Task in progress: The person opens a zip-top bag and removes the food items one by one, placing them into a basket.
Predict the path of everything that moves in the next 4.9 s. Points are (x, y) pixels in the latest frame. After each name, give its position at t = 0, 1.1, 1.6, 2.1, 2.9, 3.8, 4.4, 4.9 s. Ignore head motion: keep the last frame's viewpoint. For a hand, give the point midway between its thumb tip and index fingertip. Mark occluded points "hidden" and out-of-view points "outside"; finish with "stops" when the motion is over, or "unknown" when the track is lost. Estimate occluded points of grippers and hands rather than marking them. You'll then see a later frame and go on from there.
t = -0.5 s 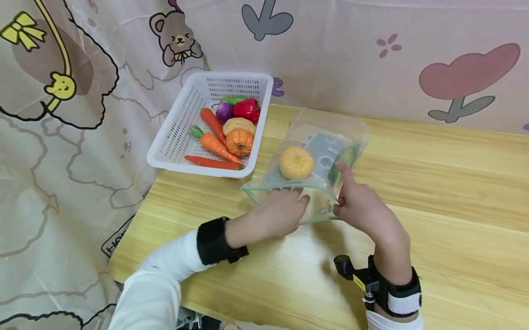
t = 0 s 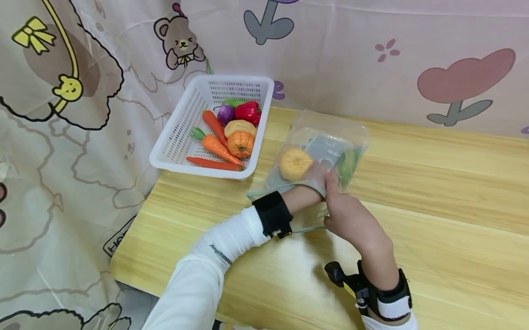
green chili pepper: (347, 167) hidden hidden hidden (280, 212) (220, 158) stops
right hand: (336, 195) (330, 196) (335, 188) (346, 183) stops

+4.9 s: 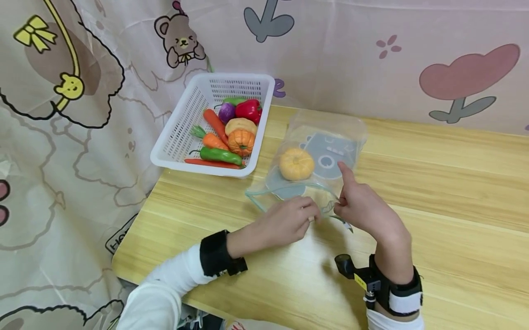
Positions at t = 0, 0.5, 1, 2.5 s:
left hand: (316, 219) (319, 173) (317, 159) unknown
right hand: (344, 183) (322, 195) (314, 202) unknown

